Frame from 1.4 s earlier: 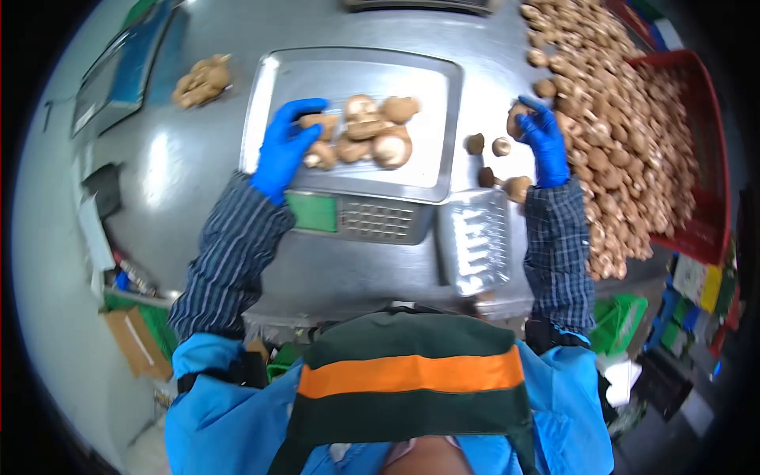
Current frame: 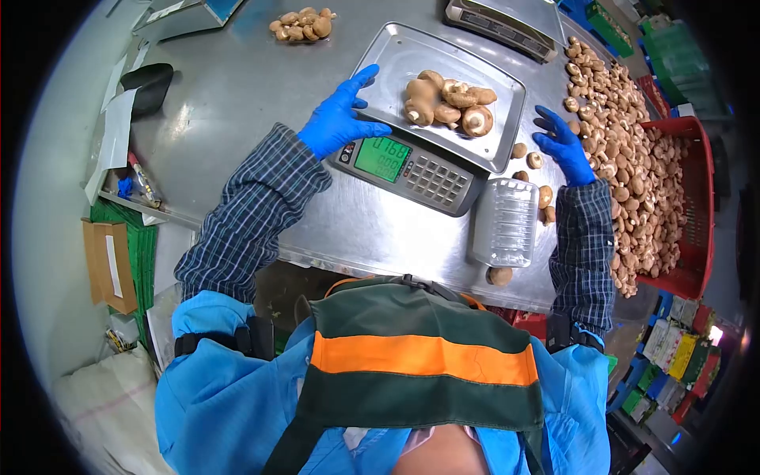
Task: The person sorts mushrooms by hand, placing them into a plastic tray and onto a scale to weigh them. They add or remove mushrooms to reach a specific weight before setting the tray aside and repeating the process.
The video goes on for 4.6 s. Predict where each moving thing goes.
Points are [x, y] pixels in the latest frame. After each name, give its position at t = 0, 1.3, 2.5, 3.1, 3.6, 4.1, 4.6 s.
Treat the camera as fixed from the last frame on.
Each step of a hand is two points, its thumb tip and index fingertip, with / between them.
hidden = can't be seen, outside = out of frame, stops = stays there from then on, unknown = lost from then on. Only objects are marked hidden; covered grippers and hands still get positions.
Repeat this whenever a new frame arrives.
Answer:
clear plastic tray of mushrooms: [449, 104] [396, 53] [474, 103] [482, 101] [473, 102] [466, 101] [460, 96]
large brown mushroom: hidden hidden hidden hidden hidden [551, 96] [449, 76]
left hand: [389, 130]/[377, 69] [381, 82]/[376, 25] [453, 92]/[445, 63] [459, 85]/[450, 61] [442, 87]/[442, 69] [436, 88]/[433, 71] [424, 80]/[417, 54]
right hand: [536, 137]/[537, 111] [430, 93]/[453, 52] [568, 203]/[562, 201] [605, 193]/[609, 181] [588, 175]/[590, 170] [560, 101]/[556, 96] [464, 60]/[470, 52]

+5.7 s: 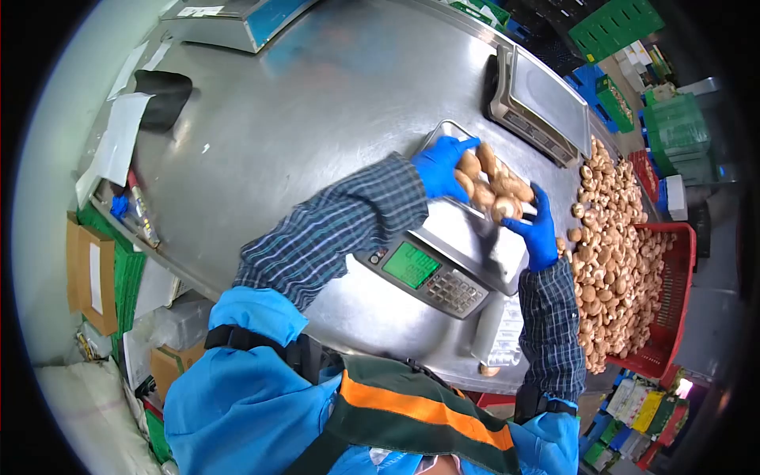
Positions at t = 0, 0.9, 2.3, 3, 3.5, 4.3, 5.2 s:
clear plastic tray of mushrooms: [492, 185] [336, 81] stops
clear plastic tray of mushrooms: hidden hidden hidden [538, 354] [563, 334] [589, 324] [487, 231]
stack of clear plastic trays: [501, 329] [501, 329] [484, 309] [498, 337] [492, 337] stops
left hand: [466, 180]/[478, 155] [322, 96]/[308, 63] [516, 329]/[539, 316] [547, 351]/[555, 332] [568, 334]/[590, 310] [579, 349]/[602, 302] [471, 261]/[489, 204]
right hand: [502, 222]/[531, 184] [421, 108]/[432, 71] [480, 367]/[484, 364] [562, 368]/[558, 353] [566, 348]/[564, 344] [587, 339]/[590, 326] [513, 254]/[507, 250]

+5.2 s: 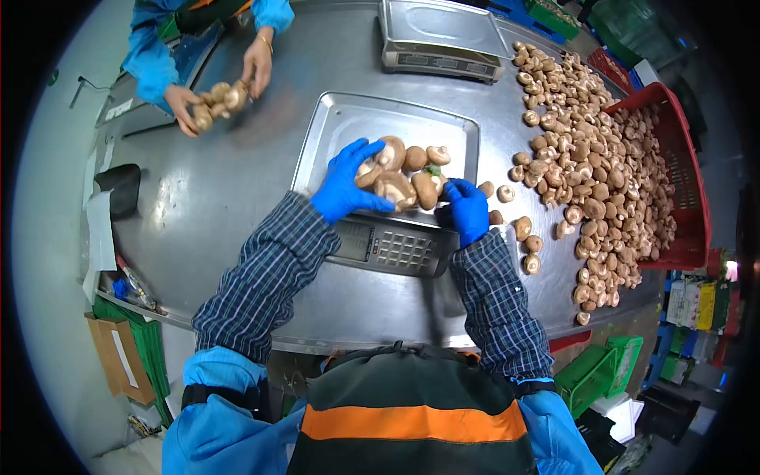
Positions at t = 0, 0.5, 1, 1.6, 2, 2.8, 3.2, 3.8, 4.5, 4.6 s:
clear plastic tray of mushrooms: [401, 173] [390, 172] [390, 172] [390, 172] [390, 172] [390, 172] [390, 172] [390, 170] stops
left hand: [388, 209]/[381, 145] [325, 209]/[290, 147] [321, 217]/[290, 166] [333, 196]/[312, 148] [314, 200]/[290, 155] [291, 239]/[275, 203] [301, 206]/[294, 171] [372, 153]/[404, 127] [383, 201]/[356, 124] [389, 198]/[354, 123]
right hand: [446, 186]/[443, 184] [505, 195]/[501, 182] [440, 175]/[448, 176] [434, 159]/[439, 164] [546, 343]/[545, 332] [550, 219]/[565, 203] [548, 260]/[565, 247] [425, 211]/[408, 170] [406, 200]/[426, 135] [409, 202]/[421, 141]

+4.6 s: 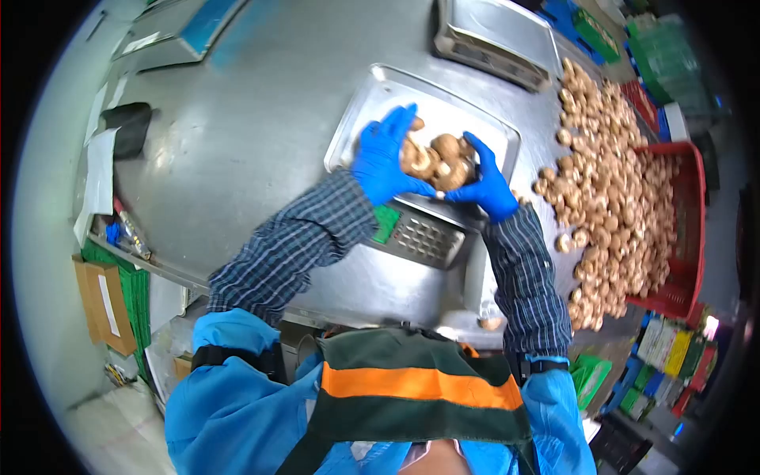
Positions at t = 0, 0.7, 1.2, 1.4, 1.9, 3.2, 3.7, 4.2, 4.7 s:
clear plastic tray of mushrooms: [432, 159] [283, 44] [277, 60] stops
clear plastic tray of mushrooms: hidden hidden hidden hidden hidden hidden [525, 324] [551, 276] [575, 225]
stack of clear plastic trays: [480, 279] [480, 279] [480, 279] [480, 279] [480, 279] [496, 273] [516, 275] stops
left hand: [430, 191]/[413, 108] [275, 56]/[253, 26] [274, 73]/[242, 39] [279, 79]/[245, 43] [344, 158]/[268, 29] [485, 309]/[494, 273] [522, 307]/[543, 285] [567, 207]/[561, 162] [578, 238]/[590, 200]
right hand: [445, 198]/[467, 139] [292, 65]/[303, 21] [293, 80]/[303, 34] [308, 62]/[314, 23] [507, 309]/[512, 295] [497, 317]/[499, 315] [554, 325]/[544, 307] [559, 279]/[558, 275] [585, 232]/[575, 212]

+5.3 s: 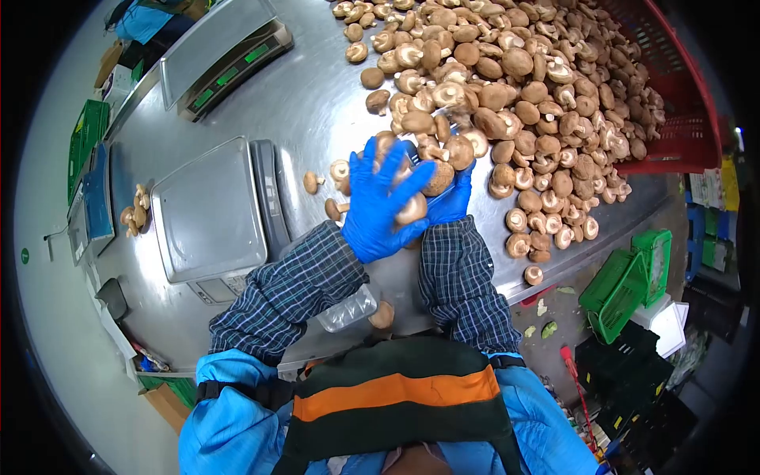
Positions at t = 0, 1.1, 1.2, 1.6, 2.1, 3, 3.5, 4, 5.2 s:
clear plastic tray of mushrooms: [422, 164] [199, 243] [199, 243] [201, 239] [199, 237] [203, 225] [197, 230] [194, 231] [191, 241]
large brown mushroom: [436, 177] [436, 177] [436, 177] [264, 209] hidden hidden hidden hidden hidden
brown mushroom: hidden hidden hidden hidden hidden hidden [315, 157] [323, 151] [196, 210]
left hand: [428, 219]/[429, 162] [193, 230]/[166, 210] [194, 227]/[168, 207] [191, 230]/[163, 209] [205, 259]/[167, 215] [220, 264]/[182, 211] [215, 264]/[174, 216] [203, 268]/[165, 222] [214, 270]/[167, 222]
right hand: [474, 158]/[434, 137] [232, 254]/[232, 236] [212, 255]/[198, 230] [219, 247]/[202, 236] [443, 217]/[470, 197] [307, 190]/[318, 143] [314, 205]/[292, 165] [309, 175]/[307, 154] [211, 228]/[185, 195]

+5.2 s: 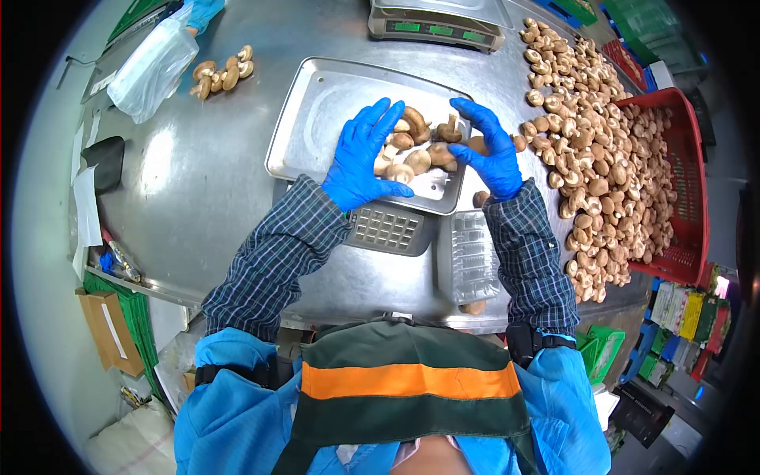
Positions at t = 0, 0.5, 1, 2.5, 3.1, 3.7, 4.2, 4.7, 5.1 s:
small brown mushroom: hidden [499, 99] [499, 99] [499, 99] [483, 65] hidden hidden hidden hidden
left hand: [413, 193]/[397, 107] [300, 190]/[271, 148] [382, 222]/[402, 193] [361, 147]/[363, 108] [416, 175]/[405, 109] [420, 170]/[407, 104] [315, 175]/[286, 131] [280, 205]/[260, 172] [322, 188]/[320, 151]
right hand: [450, 153]/[458, 106] [505, 191]/[513, 165] [428, 137]/[429, 103] [504, 108]/[519, 82] [481, 73]/[479, 56] [419, 115]/[406, 104] [526, 140]/[512, 126] [501, 223]/[493, 207] [528, 237]/[524, 223]

